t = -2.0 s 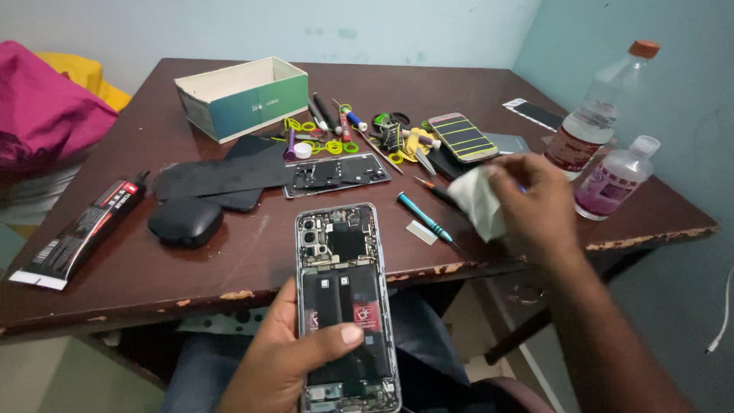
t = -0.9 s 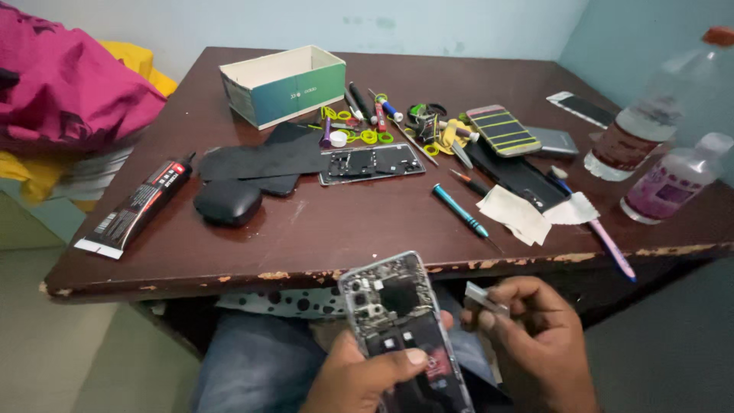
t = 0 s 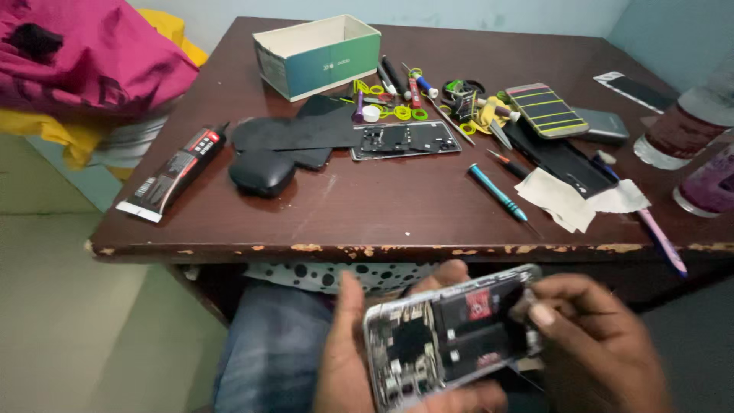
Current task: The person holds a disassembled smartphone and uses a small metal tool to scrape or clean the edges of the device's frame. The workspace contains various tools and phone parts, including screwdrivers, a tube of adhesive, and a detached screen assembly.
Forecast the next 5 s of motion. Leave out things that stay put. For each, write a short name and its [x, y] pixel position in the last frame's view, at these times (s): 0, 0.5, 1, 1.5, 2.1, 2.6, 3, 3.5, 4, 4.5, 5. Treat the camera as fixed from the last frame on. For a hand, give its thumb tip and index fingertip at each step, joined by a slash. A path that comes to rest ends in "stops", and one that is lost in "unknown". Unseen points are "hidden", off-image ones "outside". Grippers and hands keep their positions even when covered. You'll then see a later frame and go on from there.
opened smartphone with exposed internals: [456, 337] [430, 370] [423, 377] stops
small flat metal blade: [524, 306] [474, 320] [447, 342] [439, 323] [440, 318] [438, 318] [441, 320] stops
left hand: [358, 278]/[453, 280] [388, 300]/[458, 310] [399, 302]/[465, 321] [404, 301]/[464, 319] [402, 301]/[464, 313] [402, 305]/[455, 315] [408, 313]/[447, 331] [407, 313]/[439, 334] [404, 308]/[456, 319] [406, 311]/[449, 337] [406, 310]/[440, 336]
right hand: [543, 311]/[536, 295] [499, 363]/[493, 346] [471, 352]/[474, 331] [458, 338]/[455, 320] [458, 332]/[463, 324] [459, 329]/[459, 320] [463, 331]/[463, 319] [459, 336]/[463, 326] [464, 329]/[462, 321] [465, 333]/[463, 320] [461, 336]/[461, 326]

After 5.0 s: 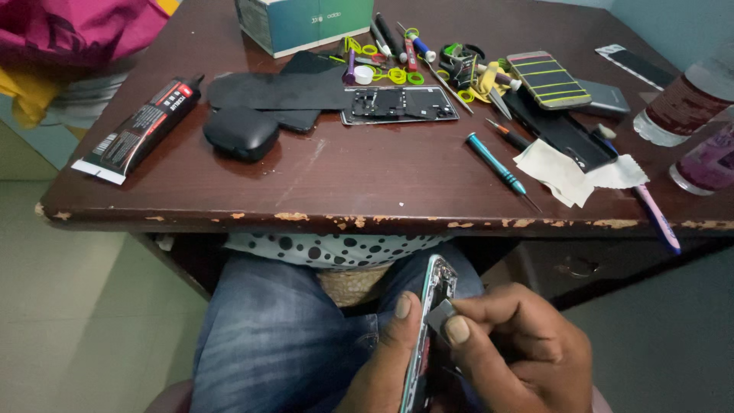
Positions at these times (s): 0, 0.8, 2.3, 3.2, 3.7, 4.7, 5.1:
left hand: [400, 296]/[433, 323] [401, 302]/[438, 327] [396, 292]/[459, 311] [407, 296]/[445, 326] [404, 297]/[441, 329] [409, 303]/[437, 335] [411, 301]/[441, 326]

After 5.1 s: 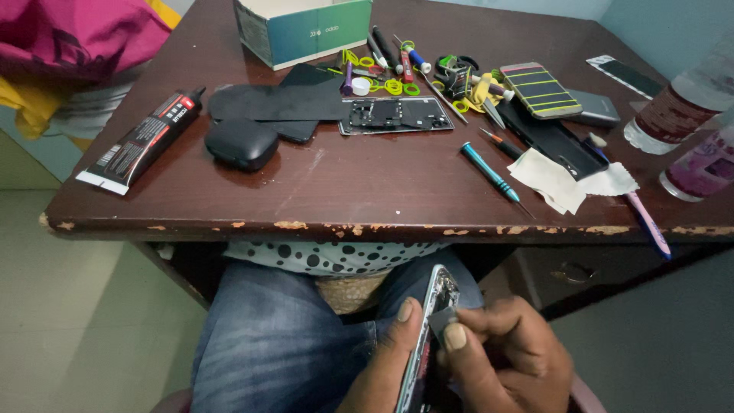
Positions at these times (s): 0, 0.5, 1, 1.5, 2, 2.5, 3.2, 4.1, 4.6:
opened smartphone with exposed internals: [419, 374] [413, 374] [416, 366] [411, 349] [392, 190] [365, 202] [365, 206] stops
small flat metal blade: [443, 322] [436, 320] [445, 319] [436, 308] [426, 135] [396, 148] [394, 150] stops
left hand: [407, 304]/[437, 328] [400, 300]/[450, 316] [403, 301]/[435, 328] [405, 289]/[446, 309] [405, 111]/[431, 125] [372, 84]/[424, 120] [379, 90]/[423, 125] [377, 89]/[428, 130] [376, 94]/[423, 126]
right hand: [456, 326]/[463, 325] [451, 328]/[455, 324] [460, 327]/[464, 325] [447, 316]/[452, 315] [434, 141]/[433, 134] [409, 155]/[409, 145] [403, 156]/[403, 146] [401, 162]/[398, 154] [400, 161]/[397, 152]

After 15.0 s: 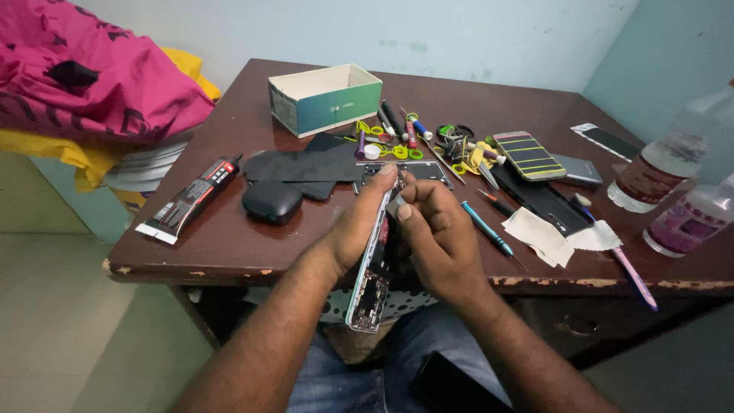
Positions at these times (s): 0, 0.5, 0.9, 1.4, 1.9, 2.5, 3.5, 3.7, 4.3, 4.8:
small flat metal blade: [396, 206] [392, 206] [392, 208] [403, 209] [417, 210] [396, 206] stops
right hand: [404, 210]/[399, 201] [401, 207]/[397, 199] [400, 211]/[394, 204] [406, 246]/[400, 240] [428, 220]/[425, 209] [403, 209]/[396, 201] [397, 208]/[392, 208] [401, 208]/[395, 208] stops

